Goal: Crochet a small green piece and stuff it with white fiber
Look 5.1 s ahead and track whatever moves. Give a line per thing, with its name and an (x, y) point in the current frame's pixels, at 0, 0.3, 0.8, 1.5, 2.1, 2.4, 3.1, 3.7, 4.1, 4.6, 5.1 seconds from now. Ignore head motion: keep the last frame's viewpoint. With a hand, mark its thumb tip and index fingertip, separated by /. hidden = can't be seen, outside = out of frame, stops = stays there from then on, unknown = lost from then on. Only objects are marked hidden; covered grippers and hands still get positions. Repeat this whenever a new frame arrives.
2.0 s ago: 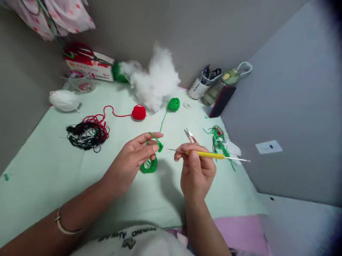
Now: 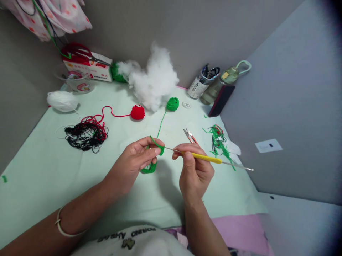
yellow-handled crochet hook: (206, 158) (206, 161) (203, 161) (205, 162) (203, 205) (239, 190) (202, 151) (211, 140) (213, 150) (216, 141) (210, 137)
small green crochet piece: (161, 150) (162, 151) (166, 151) (166, 146) (168, 162) (170, 165) (168, 147) (170, 144) (173, 144) (168, 144) (170, 143)
left hand: (163, 148)/(163, 147) (164, 150)/(164, 147) (168, 150)/(164, 145) (167, 144)/(167, 135) (170, 161)/(167, 141) (174, 164)/(174, 146) (171, 142)/(171, 131) (173, 142)/(179, 133) (175, 145)/(174, 129) (171, 142)/(171, 129) (168, 137)/(171, 129)
right hand: (186, 150)/(178, 151) (185, 152)/(177, 151) (182, 151)/(174, 150) (185, 151)/(178, 148) (176, 176)/(167, 171) (202, 173)/(194, 173) (181, 143)/(174, 142) (200, 136)/(191, 139) (189, 143)/(182, 141) (198, 139)/(187, 141) (197, 133)/(187, 137)

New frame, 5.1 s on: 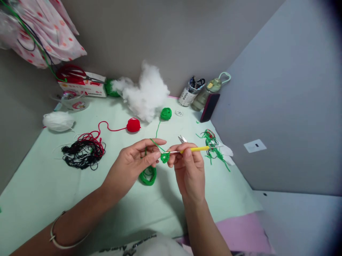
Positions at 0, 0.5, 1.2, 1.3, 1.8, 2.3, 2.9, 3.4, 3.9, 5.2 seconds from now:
yellow-handled crochet hook: (198, 149) (190, 146) (197, 152) (197, 153) (199, 152) (196, 153) (197, 150) (173, 188) (196, 161) (192, 150)
small green crochet piece: (165, 157) (159, 155) (161, 153) (160, 153) (159, 154) (160, 154) (159, 154) (162, 155) (158, 153) (162, 155)
left hand: (162, 152)/(165, 143) (154, 147)/(158, 142) (163, 154)/(164, 138) (162, 153)/(163, 138) (159, 152)/(160, 138) (161, 153)/(162, 138) (159, 151)/(161, 138) (164, 152)/(165, 139) (160, 151)/(161, 138) (163, 154)/(164, 142)
right hand: (187, 146)/(179, 151) (181, 144)/(173, 148) (181, 149)/(174, 150) (181, 149)/(174, 150) (184, 150)/(176, 151) (180, 151)/(172, 150) (184, 149)/(175, 151) (162, 165)/(158, 157) (177, 154)/(170, 154) (180, 147)/(173, 149)

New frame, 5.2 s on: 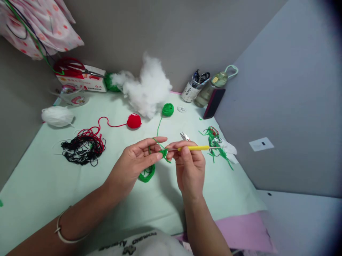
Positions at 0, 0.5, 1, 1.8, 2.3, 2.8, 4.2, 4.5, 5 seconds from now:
yellow-handled crochet hook: (197, 148) (199, 171) (202, 156) (187, 166) (193, 155) (203, 155) (180, 174) (197, 152) (198, 148)
right hand: (183, 145)/(175, 147) (177, 162)/(168, 158) (183, 152)/(174, 151) (167, 155)/(161, 151) (173, 150)/(168, 148) (184, 153)/(175, 151) (166, 158)/(160, 151) (180, 148)/(174, 148) (185, 148)/(177, 150)

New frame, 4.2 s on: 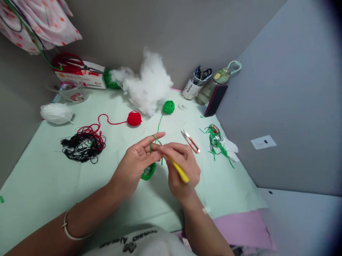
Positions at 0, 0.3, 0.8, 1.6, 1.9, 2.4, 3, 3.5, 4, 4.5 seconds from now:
yellow-handled crochet hook: (181, 172) (198, 149) (200, 146) (173, 185) (199, 155) (202, 151) (201, 148) (205, 161) (199, 153) (197, 155)
left hand: (166, 149)/(165, 134) (161, 145)/(164, 135) (162, 149)/(166, 138) (165, 149)/(164, 132) (163, 148)/(165, 135) (161, 144)/(165, 137) (161, 149)/(165, 138) (162, 147)/(166, 138) (163, 148)/(164, 137) (165, 151)/(161, 132)
right hand: (167, 155)/(161, 149) (181, 146)/(175, 145) (186, 145)/(178, 147) (163, 161)/(157, 154) (181, 150)/(173, 149) (182, 147)/(176, 145) (186, 147)/(176, 148) (181, 154)/(173, 150) (182, 148)/(175, 147) (178, 149)/(171, 147)

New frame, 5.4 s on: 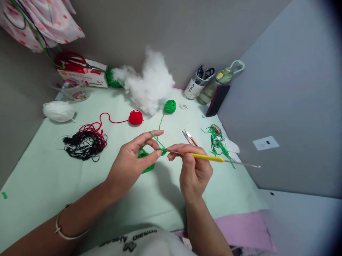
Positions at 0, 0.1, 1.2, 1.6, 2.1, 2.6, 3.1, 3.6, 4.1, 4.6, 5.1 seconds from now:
yellow-handled crochet hook: (206, 157) (205, 158) (196, 155) (207, 154) (192, 148) (201, 148) (185, 183) (188, 177) (190, 168) (192, 174) (194, 153)
small green crochet piece: (163, 151) (163, 151) (163, 152) (162, 147) (166, 151) (163, 151) (159, 149) (159, 147) (159, 146) (161, 151) (164, 151)
left hand: (163, 149)/(163, 133) (163, 149)/(163, 132) (165, 150)/(165, 134) (165, 146)/(169, 136) (169, 152)/(168, 139) (163, 148)/(165, 138) (157, 147)/(162, 135) (157, 146)/(159, 133) (161, 146)/(159, 131) (163, 146)/(166, 135) (166, 151)/(169, 137)
right hand: (187, 152)/(177, 150) (185, 153)/(176, 151) (178, 148)/(170, 147) (185, 149)/(178, 146) (175, 146)/(170, 144) (187, 146)/(179, 146) (168, 162)/(161, 155) (168, 160)/(159, 155) (171, 156)/(162, 152) (170, 159)/(166, 153) (177, 148)/(170, 148)

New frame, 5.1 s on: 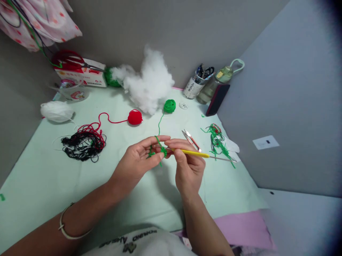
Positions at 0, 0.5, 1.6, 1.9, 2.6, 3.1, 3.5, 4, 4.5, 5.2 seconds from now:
yellow-handled crochet hook: (194, 153) (199, 146) (184, 167) (199, 151) (187, 151) (165, 146) (164, 155) (165, 153) (152, 182) (144, 180)
small green crochet piece: (164, 151) (161, 152) (162, 150) (160, 149) (161, 153) (155, 150) (152, 151) (151, 154) (152, 159) (148, 156)
left hand: (166, 151)/(169, 137) (164, 151)/(170, 136) (166, 148)/(162, 130) (163, 145)/(161, 129) (164, 146)/(161, 150) (153, 140)/(151, 143) (154, 141)/(151, 145) (155, 147)/(153, 149) (152, 156)/(148, 162) (150, 160)/(145, 161)
right hand: (177, 148)/(169, 148) (187, 143)/(179, 146) (168, 154)/(161, 146) (179, 148)/(171, 146) (168, 149)/(164, 146) (158, 151)/(153, 159) (162, 148)/(162, 156) (164, 147)/(165, 156) (163, 150)/(164, 160) (153, 147)/(157, 158)

